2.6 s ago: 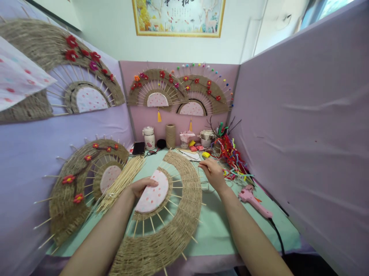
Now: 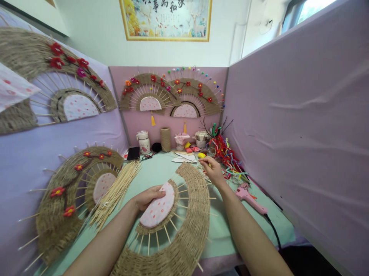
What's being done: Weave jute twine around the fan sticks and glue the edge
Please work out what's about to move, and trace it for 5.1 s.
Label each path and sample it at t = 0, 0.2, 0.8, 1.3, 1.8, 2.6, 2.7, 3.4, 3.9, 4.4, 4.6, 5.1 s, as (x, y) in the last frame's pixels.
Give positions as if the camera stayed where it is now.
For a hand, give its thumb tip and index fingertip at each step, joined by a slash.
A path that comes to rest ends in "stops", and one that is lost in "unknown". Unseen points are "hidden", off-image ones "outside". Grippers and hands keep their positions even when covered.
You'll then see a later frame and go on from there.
woven jute fan with dotted pink center: (171, 218) (172, 220) (173, 223) (176, 223) (176, 223) (181, 224) (182, 226) (181, 220) stops
strand of jute twine: (206, 175) (207, 175) (203, 171) (203, 169) (202, 167) (203, 166) (203, 167) (200, 166) (199, 167) (196, 167) (196, 167) (197, 164)
left hand: (166, 194)/(171, 192) (167, 196)/(172, 194) (167, 199)/(173, 196) (169, 201)/(175, 198) (168, 200)/(175, 197) (174, 203)/(180, 201) (175, 204)/(182, 202) (174, 198)/(179, 194) (177, 198)/(179, 196) (197, 163)/(193, 168) (197, 166)/(192, 169) (195, 164)/(190, 169)
right hand: (201, 161)/(198, 162) (200, 163)/(198, 164) (197, 166)/(195, 167) (197, 164)/(196, 167) (199, 163)/(197, 165) (201, 162)/(197, 162) (201, 163)/(197, 162) (198, 167)/(195, 167) (197, 167)/(198, 171) (196, 169)/(197, 172) (197, 166)/(196, 172) (200, 162)/(201, 169)

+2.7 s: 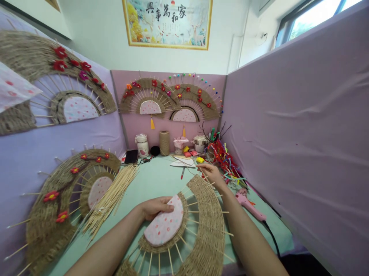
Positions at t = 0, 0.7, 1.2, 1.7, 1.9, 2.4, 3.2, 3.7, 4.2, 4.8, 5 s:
woven jute fan with dotted pink center: (180, 233) (180, 227) (180, 230) (180, 231) (180, 232) (179, 229) (175, 227) (171, 219) (172, 213) (172, 208) (172, 208)
strand of jute twine: (202, 172) (199, 171) (198, 172) (195, 172) (195, 171) (196, 168) (194, 176) (197, 177) (197, 176) (200, 179) (199, 180)
left hand: (173, 210)/(180, 207) (172, 204)/(177, 199) (175, 203)/(177, 201) (196, 168)/(191, 173) (196, 170)/(190, 174) (194, 169)/(189, 173) (176, 185)/(179, 181) (165, 191)/(166, 189) (162, 186)/(162, 185) (159, 183)/(159, 181) (159, 182)/(158, 181)
right hand: (200, 167)/(196, 167) (197, 172)/(194, 172) (196, 172)/(197, 176) (195, 173)/(196, 177) (196, 170)/(195, 176) (199, 166)/(199, 174) (192, 173)/(195, 182) (198, 166)/(192, 176) (195, 170)/(194, 174) stops

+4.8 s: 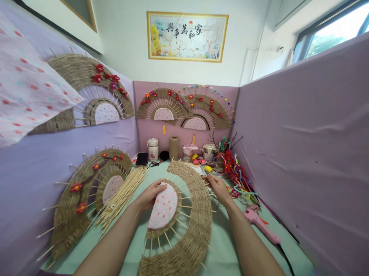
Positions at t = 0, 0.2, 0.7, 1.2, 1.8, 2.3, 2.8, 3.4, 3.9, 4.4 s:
woven jute fan with dotted pink center: (179, 214) (179, 214) (178, 207) (177, 202) (176, 196) (174, 190) (171, 180) stops
strand of jute twine: (209, 188) (208, 189) (209, 194) (210, 194) (209, 196) (208, 198) (207, 197) (206, 199) (211, 193) (208, 196)
left hand: (169, 186)/(168, 185) (169, 186)/(168, 185) (165, 183)/(164, 182) (162, 181)/(160, 180) (160, 178)/(156, 178) (156, 175)/(153, 175) (151, 173)/(148, 172) (149, 173)/(147, 173) (152, 174)/(151, 172) (152, 174)/(151, 172)
right hand: (207, 174)/(202, 180) (205, 176)/(202, 180) (203, 178)/(203, 181) (203, 178)/(202, 180) (204, 178)/(204, 180) (203, 178)/(203, 182) (203, 178)/(202, 182) (200, 185)/(199, 188) (208, 171)/(202, 164) (205, 172)/(199, 173)

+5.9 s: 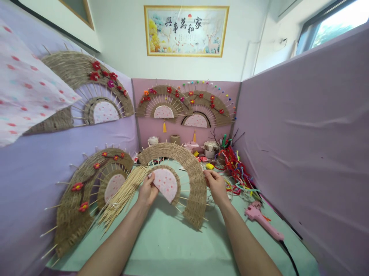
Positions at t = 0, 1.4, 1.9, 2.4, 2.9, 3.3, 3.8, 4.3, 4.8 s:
woven jute fan with dotted pink center: (176, 173) (170, 164) (168, 162) (162, 158) (161, 158) (158, 157) (158, 158) (158, 159) (164, 164)
strand of jute twine: (209, 195) (213, 186) (215, 187) (207, 187) (208, 187) (207, 186) (205, 187) (205, 187) (207, 188)
left hand: (156, 174)/(155, 171) (164, 181)/(162, 181) (161, 179)/(159, 179) (157, 177)/(157, 175) (155, 175)/(156, 172) stops
right hand: (205, 170)/(204, 175) (213, 169)/(210, 168) (215, 168)/(210, 169) (210, 170)/(208, 175) (213, 169)/(208, 175) (209, 170)/(204, 176) (202, 178)/(200, 180) (204, 174)/(203, 180) (205, 175)/(204, 178)

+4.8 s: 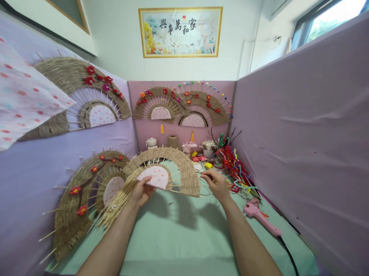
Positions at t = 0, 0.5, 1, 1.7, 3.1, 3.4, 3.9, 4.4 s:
woven jute fan with dotted pink center: (161, 165) (164, 167) (166, 170) (170, 178) (169, 181) (169, 189) (168, 197) (168, 202)
left hand: (152, 178)/(153, 174) (152, 178)/(153, 175) (153, 181)/(154, 176) (154, 183)/(158, 177) (155, 176)/(159, 176) (156, 178)/(161, 179) (157, 181)/(161, 182) (158, 182)/(162, 182)
right hand: (202, 175)/(202, 177) (202, 175)/(201, 178) (202, 174)/(201, 177) (206, 174)/(203, 174) (197, 180)/(195, 182) (200, 178)/(198, 178) stops

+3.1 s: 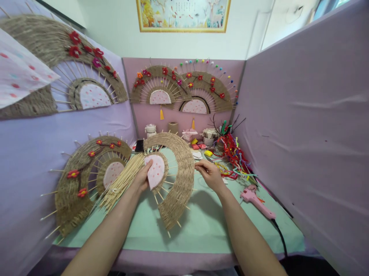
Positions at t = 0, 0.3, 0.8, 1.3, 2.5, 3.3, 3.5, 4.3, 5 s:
woven jute fan with dotted pink center: (168, 167) (168, 174) (167, 182) (167, 186) (167, 195) (170, 200) (170, 201) (175, 205) (175, 208)
strand of jute twine: (198, 171) (199, 168) (202, 171) (203, 173) (205, 174) (208, 175) (209, 177) (212, 173) (213, 170)
left hand: (154, 161)/(158, 161) (155, 164)/(160, 165) (156, 166)/(160, 167) (157, 167)/(161, 168) (161, 174)/(161, 175) (165, 179)/(165, 180) (165, 179)/(166, 181) (170, 179)/(174, 179) (172, 182)/(175, 182)
right hand: (197, 166)/(194, 168) (200, 164)/(197, 165) (201, 163)/(199, 165) (199, 163)/(198, 165) (201, 162)/(199, 164) (204, 161)/(203, 164) (203, 163)/(202, 166) (206, 161)/(205, 164) (209, 159)/(207, 160)

